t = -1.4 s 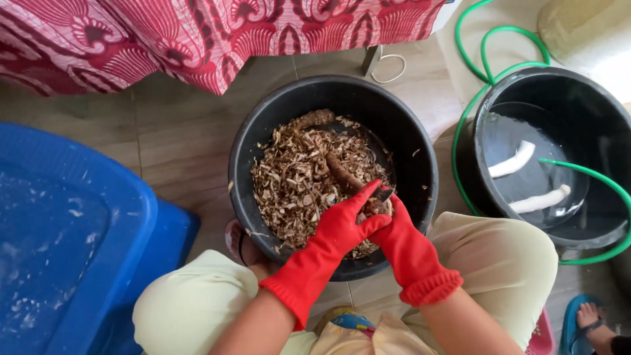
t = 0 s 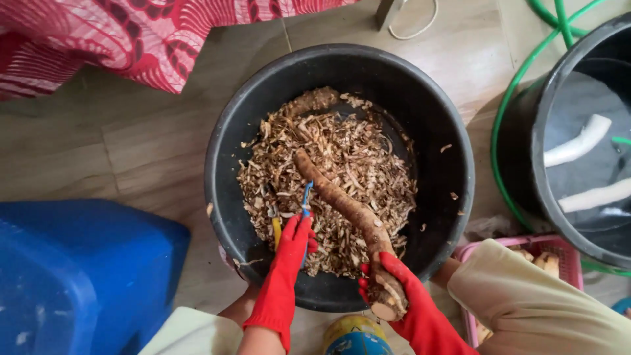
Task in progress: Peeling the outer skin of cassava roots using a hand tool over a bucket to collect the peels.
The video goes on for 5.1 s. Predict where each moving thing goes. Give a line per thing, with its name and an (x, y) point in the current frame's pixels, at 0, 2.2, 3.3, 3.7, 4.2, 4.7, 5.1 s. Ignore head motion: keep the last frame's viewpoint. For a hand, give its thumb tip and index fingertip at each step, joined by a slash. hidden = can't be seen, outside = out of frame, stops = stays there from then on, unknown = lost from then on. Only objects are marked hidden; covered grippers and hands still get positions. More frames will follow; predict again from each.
long curved cassava root: (363, 219) (356, 210) (357, 214) (352, 210) (347, 205) (342, 205) (345, 211)
blue hand peeler: (306, 205) (283, 155) (328, 179) (323, 185) (276, 149) (281, 155) (333, 205)
left hand: (308, 221)/(313, 217) (279, 163)/(279, 176) (317, 187)/(311, 194) (312, 200)/(310, 202) (276, 162)/(271, 173) (282, 161)/(276, 173) (324, 208)/(314, 214)
right hand: (382, 255)/(371, 258) (359, 270)/(380, 234) (360, 276)/(379, 244) (356, 275)/(374, 236) (355, 278)/(372, 236) (360, 279)/(374, 234) (369, 280)/(376, 234)

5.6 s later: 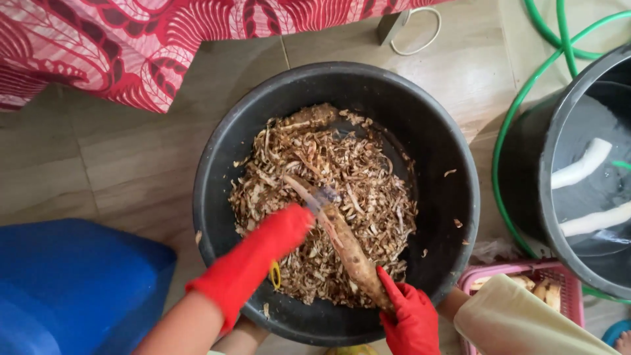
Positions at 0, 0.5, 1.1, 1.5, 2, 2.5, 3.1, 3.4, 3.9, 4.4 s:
long curved cassava root: (344, 242) (343, 249) (341, 245) (342, 253) (344, 255) (339, 254) (368, 258) (369, 269) (375, 264) (373, 265)
blue hand peeler: (314, 204) (281, 181) (280, 178) (301, 206) (325, 233) (280, 182) (310, 235) (311, 229) (289, 188) (301, 195)
left hand: (304, 213)/(302, 233) (281, 187)/(277, 198) (276, 185)/(272, 194) (292, 217)/(285, 230) (306, 248)/(298, 259) (283, 189)/(279, 200) (321, 232)/(339, 238) (321, 242)/(320, 242) (285, 198)/(285, 213) (300, 205)/(296, 221)
right hand: (383, 319)/(381, 272) (388, 316)/(387, 273) (398, 304)/(389, 269) (403, 310)/(388, 273) (406, 304)/(388, 270) (400, 307)/(384, 273) (441, 281)/(501, 257) (413, 285)/(439, 254) (435, 278)/(456, 253) (426, 283)/(449, 254)

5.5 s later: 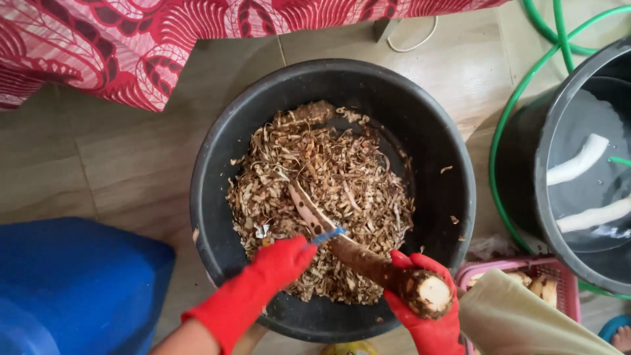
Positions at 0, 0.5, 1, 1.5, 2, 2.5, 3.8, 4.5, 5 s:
long curved cassava root: (365, 262) (361, 254) (351, 253) (350, 246) (355, 282) (353, 326) (375, 276) (372, 276) (380, 264)
blue hand peeler: (321, 238) (320, 217) (282, 189) (275, 179) (195, 199) (219, 348) (322, 193) (313, 178) (340, 222)
left hand: (312, 243)/(299, 257) (312, 223)/(302, 236) (283, 192)/(276, 204) (275, 186)/(269, 193) (208, 200)/(223, 189) outside (319, 205)/(312, 215) (312, 186)/(307, 192) (331, 234)/(325, 240)
right hand: (389, 298)/(413, 258) (380, 301)/(398, 267) (375, 308)/(382, 273) (379, 308)/(398, 269) (456, 274)/(451, 252) (383, 288)/(349, 283) (377, 324)/(397, 286) (384, 296)/(372, 300) (374, 315)/(385, 282)

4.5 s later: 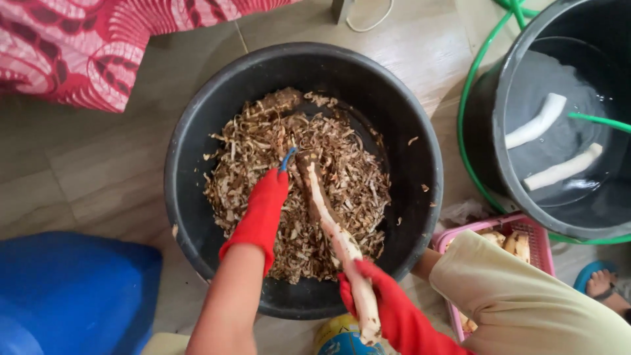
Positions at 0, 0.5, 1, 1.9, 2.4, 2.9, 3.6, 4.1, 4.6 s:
long curved cassava root: (344, 247) (351, 234) (353, 229) (349, 220) (349, 222) (348, 219) (330, 225) (347, 227) (341, 225)
blue hand peeler: (284, 164) (313, 202) (342, 230) (262, 161) (291, 177) (334, 207) (298, 208) (325, 201) (331, 232)
left hand: (283, 172)/(281, 179) (305, 214)/(300, 220) (331, 232)/(322, 244) (265, 167)/(264, 181) (280, 193)/(279, 204) (319, 226)/(315, 232) (312, 203)/(331, 214) (316, 213)/(310, 224) (325, 237)/(314, 245)
right hand: (356, 263)/(347, 269) (348, 281)/(359, 251) (347, 276)/(368, 237) (352, 282)/(372, 232) (357, 279)/(372, 229) (367, 279)/(366, 224) (354, 276)/(349, 226) (350, 269)/(349, 220) (346, 268)/(344, 219)

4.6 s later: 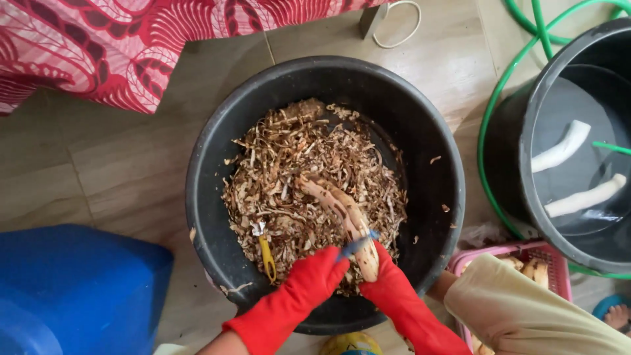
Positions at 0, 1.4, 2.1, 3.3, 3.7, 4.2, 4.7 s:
long curved cassava root: (362, 242) (352, 240) (346, 237) (341, 250) (340, 248) (338, 255) (334, 257)
blue hand peeler: (350, 248) (308, 190) (284, 181) (318, 224) (286, 190) (290, 183) (306, 221)
left hand: (344, 252)/(331, 259) (303, 209)/(302, 223) (288, 185)/(284, 202) (308, 229)/(295, 236) (284, 205)/(276, 211) (286, 188)/(278, 197) (299, 224)/(288, 235)
right hand: (366, 287)/(365, 235) (370, 292)/(364, 237) (372, 290)/(358, 237) (370, 292)/(351, 241) (375, 290)/(351, 240) (371, 291)/(348, 243) (369, 294)/(342, 246)

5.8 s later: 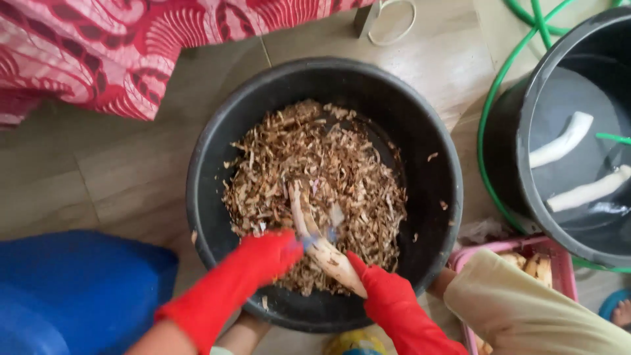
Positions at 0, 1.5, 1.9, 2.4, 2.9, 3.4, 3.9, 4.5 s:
long curved cassava root: (332, 261) (324, 260) (326, 260) (325, 248) (329, 249) (322, 259) (346, 307) (363, 295)
blue hand peeler: (307, 242) (294, 200) (299, 234) (294, 183) (297, 189) (274, 210) (321, 274) (365, 338)
left hand: (302, 242)/(287, 251) (286, 205)/(281, 215) (294, 236)/(281, 240) (288, 186)/(279, 201) (288, 191)/(278, 202) (286, 211)/(290, 215) (356, 310)/(319, 242) outside/(344, 322)
right hand: (369, 301)/(348, 251) (371, 313)/(344, 256) (370, 306)/(347, 257) (382, 297)/(354, 255) (382, 294)/(356, 254) (350, 309)/(337, 266) (339, 311)/(335, 222) (348, 298)/(353, 256)

